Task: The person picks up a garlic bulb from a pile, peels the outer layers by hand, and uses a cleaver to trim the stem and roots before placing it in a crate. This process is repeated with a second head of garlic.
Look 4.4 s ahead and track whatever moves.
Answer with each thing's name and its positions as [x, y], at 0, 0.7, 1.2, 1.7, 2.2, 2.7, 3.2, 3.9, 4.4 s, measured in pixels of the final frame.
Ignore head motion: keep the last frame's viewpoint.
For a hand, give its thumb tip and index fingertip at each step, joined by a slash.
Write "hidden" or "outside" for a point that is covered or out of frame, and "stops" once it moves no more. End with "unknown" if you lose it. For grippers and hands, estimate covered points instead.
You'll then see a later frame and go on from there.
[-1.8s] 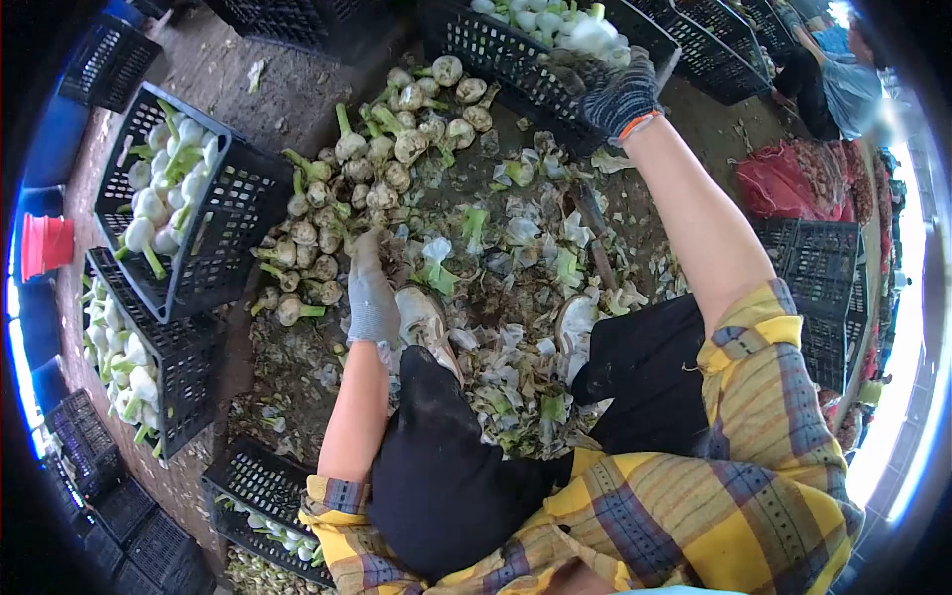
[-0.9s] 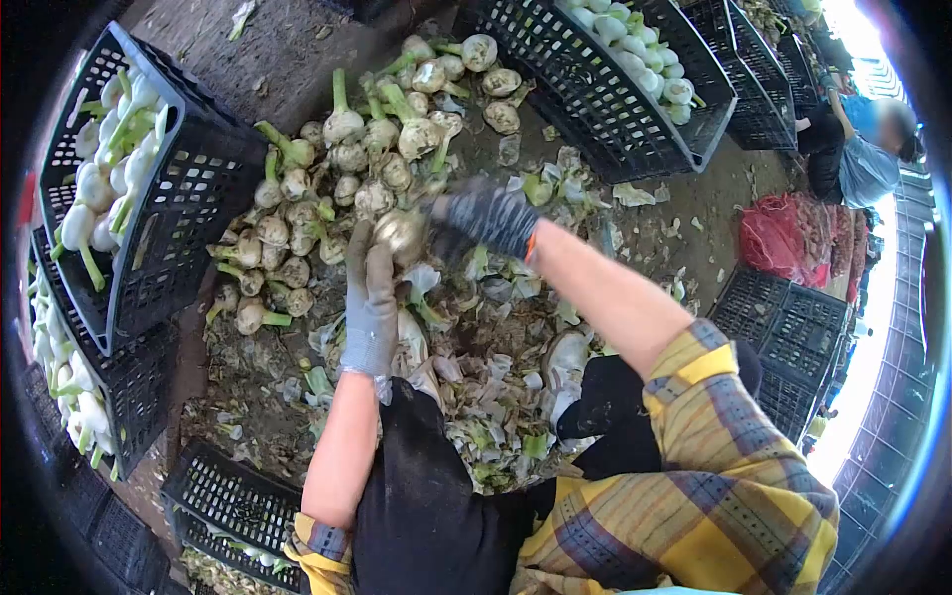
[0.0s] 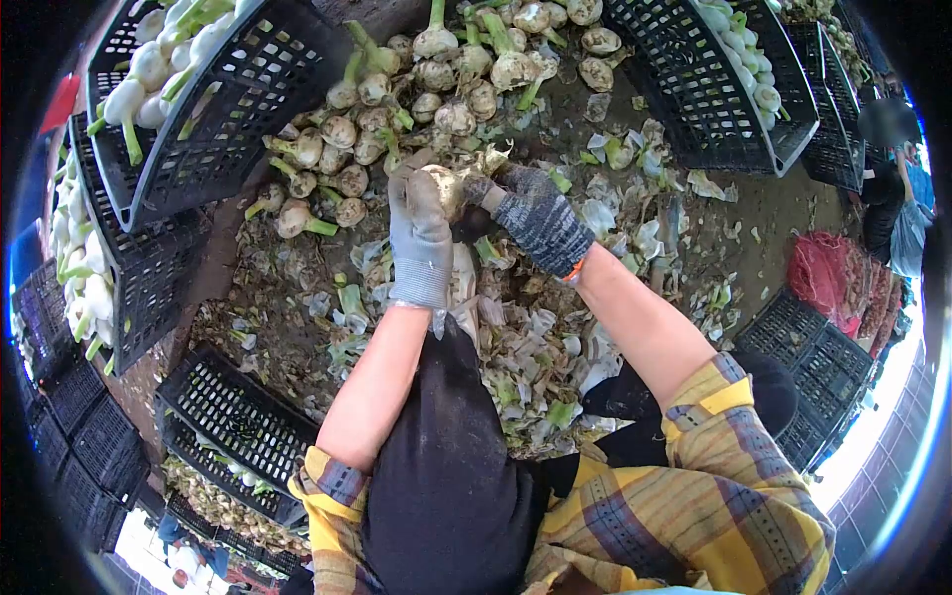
garlic bulb with green stem: [445, 189] [449, 211] [458, 203] [456, 198] [414, 205] [440, 227] [451, 233] [435, 216] [443, 237]
left hand: [425, 180]/[417, 160] [413, 174]/[455, 184] [435, 175]/[462, 187] [435, 184]/[453, 182] [386, 177]/[415, 175] [414, 178]/[441, 184] [448, 203]/[446, 181] [393, 177]/[434, 186] [419, 189]/[449, 195]
right hand: [472, 196]/[474, 186] [484, 202]/[482, 196] [501, 187]/[489, 184] [503, 188]/[496, 181] [537, 154]/[516, 141] [454, 205]/[445, 206] [477, 225]/[465, 221] [500, 184]/[490, 182] [467, 217]/[457, 229]

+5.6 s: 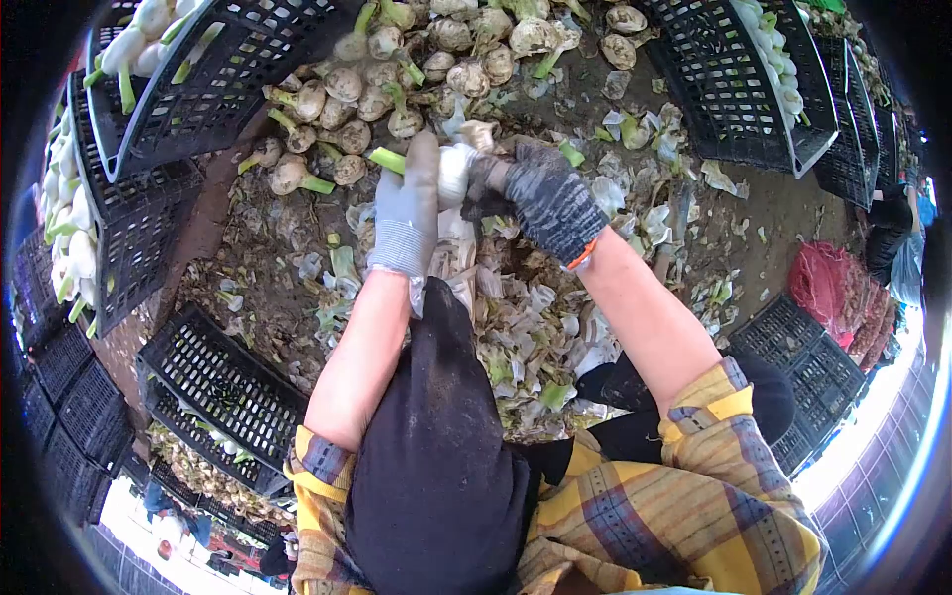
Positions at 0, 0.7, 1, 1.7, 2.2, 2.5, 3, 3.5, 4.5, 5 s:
garlic bulb with green stem: [452, 173] [416, 178] [327, 111] hidden hidden hidden hidden hidden hidden hidden
garlic bulb with dirty stem: [619, 51] [619, 51] [619, 51] [617, 45] [477, 129] [447, 160] [449, 167] [451, 165] [456, 163] [459, 166]
left hand: [427, 132]/[439, 148] [400, 150]/[414, 146] [276, 87]/[332, 68] [404, 134]/[426, 132] [438, 121]/[445, 116] [423, 128]/[423, 117] [440, 150]/[419, 122] [422, 141]/[419, 128] [424, 139]/[458, 149] [435, 152]/[462, 149]
right hand: [481, 170]/[473, 171] [494, 182]/[495, 128] [493, 149]/[498, 132] [605, 54]/[623, 33] [482, 148]/[494, 98] [481, 150]/[477, 158] [479, 156]/[470, 175] [483, 167]/[484, 173] [492, 169]/[490, 161] [503, 174]/[488, 165]

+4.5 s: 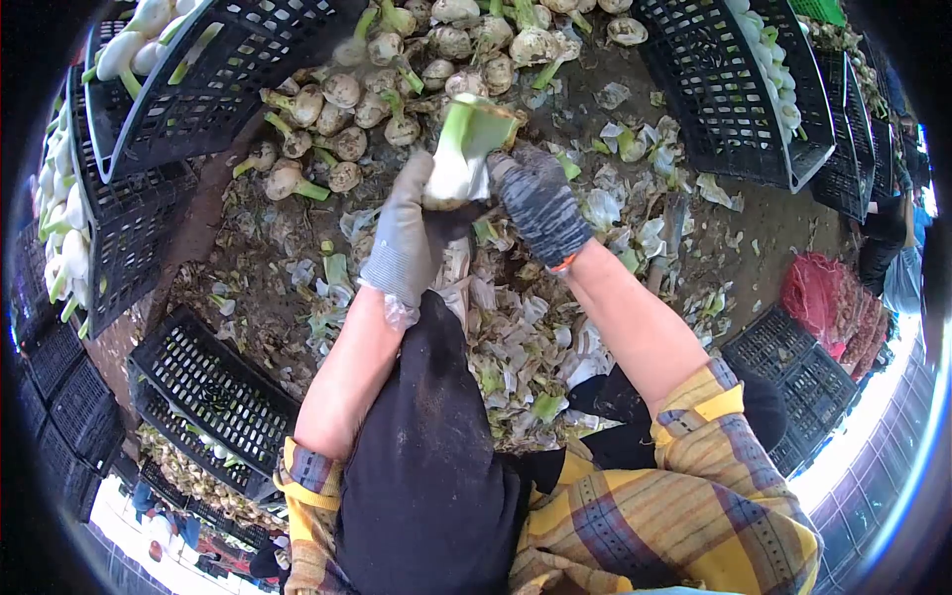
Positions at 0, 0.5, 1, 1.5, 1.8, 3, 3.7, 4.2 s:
garlic bulb with dirty stem: [454, 176] [454, 180] [419, 179] [424, 197] [437, 206] [433, 194] [432, 191] [421, 195]
left hand: [422, 150]/[456, 161] [433, 165]/[459, 160] [389, 146]/[431, 158] [390, 153]/[428, 155] [416, 154]/[446, 160] [416, 151]/[427, 153] [421, 158]/[418, 156] [390, 160]/[417, 153]
right hand: [490, 182]/[488, 174] [500, 187]/[485, 178] [496, 175]/[478, 171] [484, 160]/[469, 165] [466, 173]/[449, 189] [469, 171]/[458, 176] [463, 192]/[467, 185] [464, 173]/[452, 173]

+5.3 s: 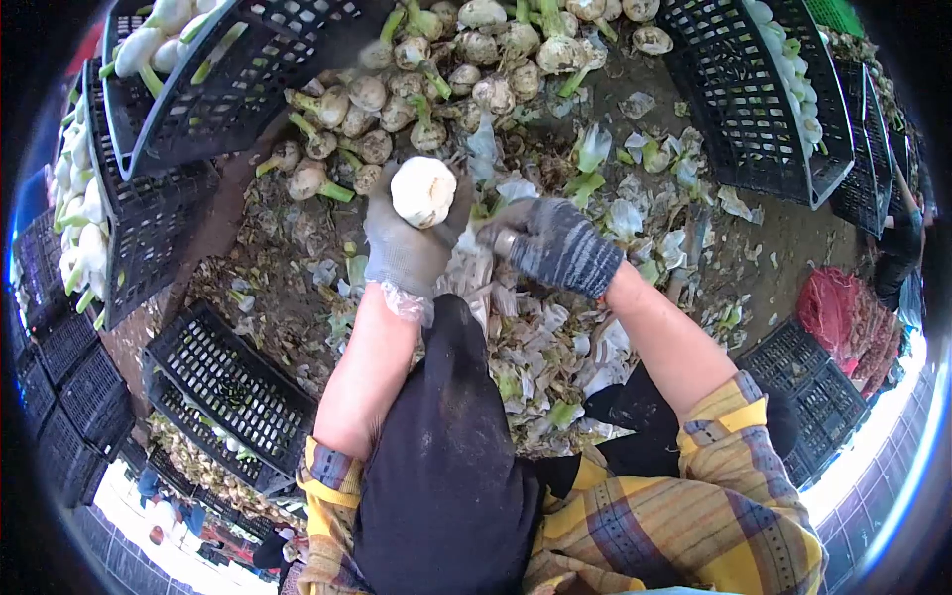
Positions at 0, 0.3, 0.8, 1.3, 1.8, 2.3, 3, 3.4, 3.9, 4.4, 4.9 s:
garlic bulb with dirty stem: [422, 192] [330, 70] hidden hidden hidden hidden hidden hidden hidden hidden hidden
large garlic bulb with long green stem: [559, 55] [559, 55] [545, 39] [542, 87] [465, 184] [463, 187] [470, 182] [466, 184] [460, 189] [453, 200] [442, 196]
left hand: [386, 167]/[422, 157] [246, 76]/[329, 31] [395, 138]/[424, 133] [440, 149]/[442, 139] [437, 152]/[442, 141] [440, 159]/[436, 147] [509, 197]/[446, 147] [437, 156]/[463, 159] [462, 174]/[461, 169] [433, 159]/[459, 167] [397, 160]/[431, 157]
right hand: [494, 242]/[487, 233] [529, 168]/[529, 145] [532, 31]/[568, 6] [561, 75]/[582, 68] [491, 168]/[491, 179] [494, 177]/[486, 185] [517, 184]/[512, 189] [515, 177]/[508, 178] [518, 173]/[504, 178] [493, 194]/[478, 175] [560, 151]/[527, 168]

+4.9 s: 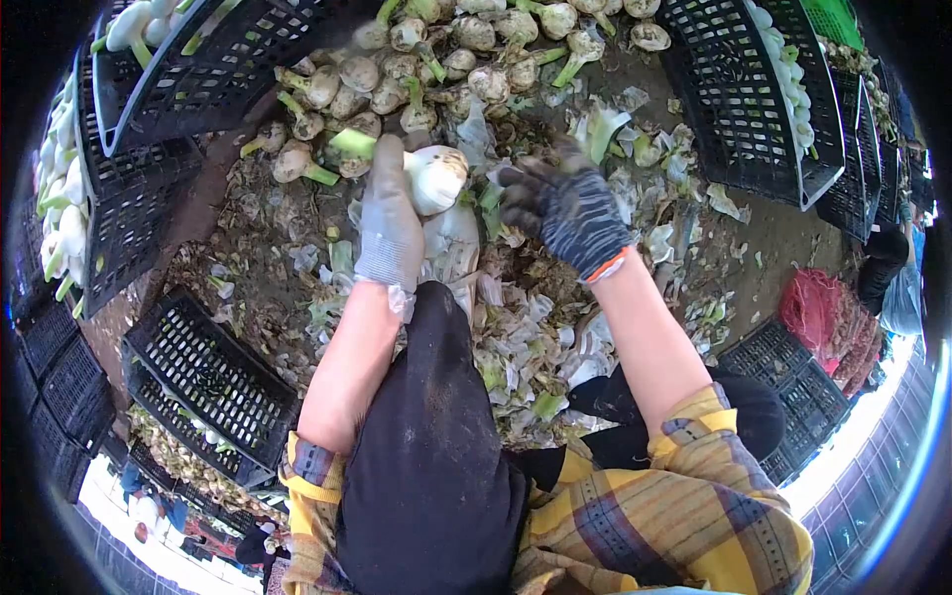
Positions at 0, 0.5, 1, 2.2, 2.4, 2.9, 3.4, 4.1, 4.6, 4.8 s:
large garlic bulb with long green stem: [433, 178] [446, 193] [445, 192] [441, 190] [442, 192] [448, 178] [445, 189] [426, 188] [434, 183] [426, 186]
left hand: [391, 138]/[424, 138] [427, 146]/[446, 157] [395, 145]/[435, 152] [419, 140]/[442, 148] [422, 142]/[443, 149] [421, 138]/[432, 148] [425, 148]/[434, 148] [396, 152]/[427, 143] [413, 147]/[433, 149] [401, 154]/[433, 146]
right hand: [557, 138]/[521, 154] [475, 186]/[470, 188] [494, 181]/[497, 156] [460, 175]/[459, 181] [472, 181]/[467, 190] [484, 176]/[477, 165] [477, 174]/[469, 167] [486, 164]/[462, 173] [465, 176]/[466, 181] [491, 167]/[489, 166]

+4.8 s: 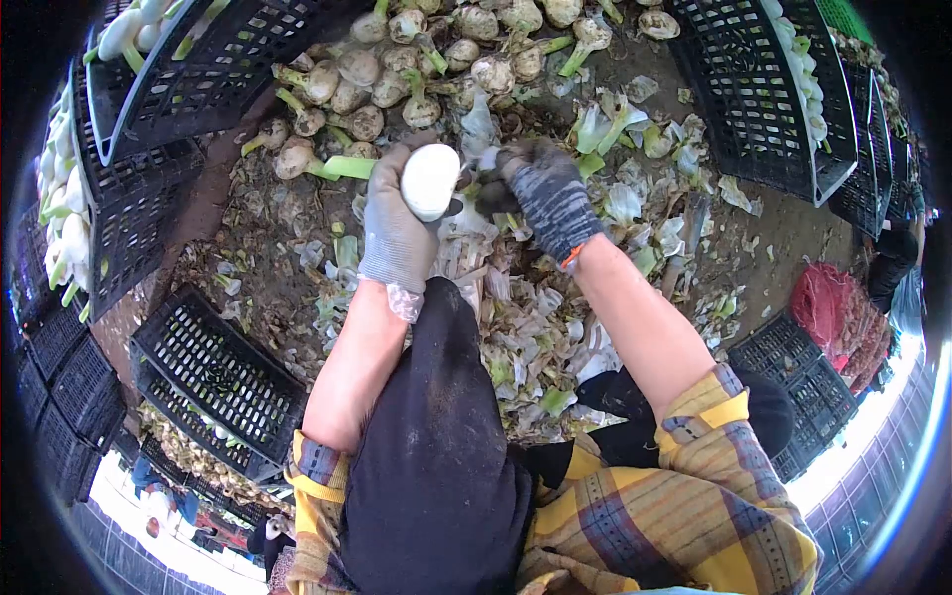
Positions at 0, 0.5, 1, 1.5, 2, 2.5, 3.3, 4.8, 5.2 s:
large garlic bulb with long green stem: [430, 180] [423, 184] hidden [144, 54] stops
muddy garlic bulb with green stem: [492, 76] [492, 76] [492, 76] [487, 71] [450, 168] [414, 171] [448, 172] stops
left hand: [401, 150]/[434, 140] [387, 151]/[424, 146] [116, 84]/outside [410, 128]/[429, 120] [433, 130]/[437, 120] [376, 136]/[389, 133] [429, 145]/[426, 132] [434, 144]/[448, 150] [433, 156]/[460, 149]
right hand: [495, 160]/[494, 159] [460, 242]/[456, 233] [540, 129]/[539, 111] [494, 47]/[517, 26] [481, 132]/[478, 147] [537, 177]/[541, 181] [478, 147]/[469, 170] [492, 148]/[482, 145] [498, 173]/[481, 169]

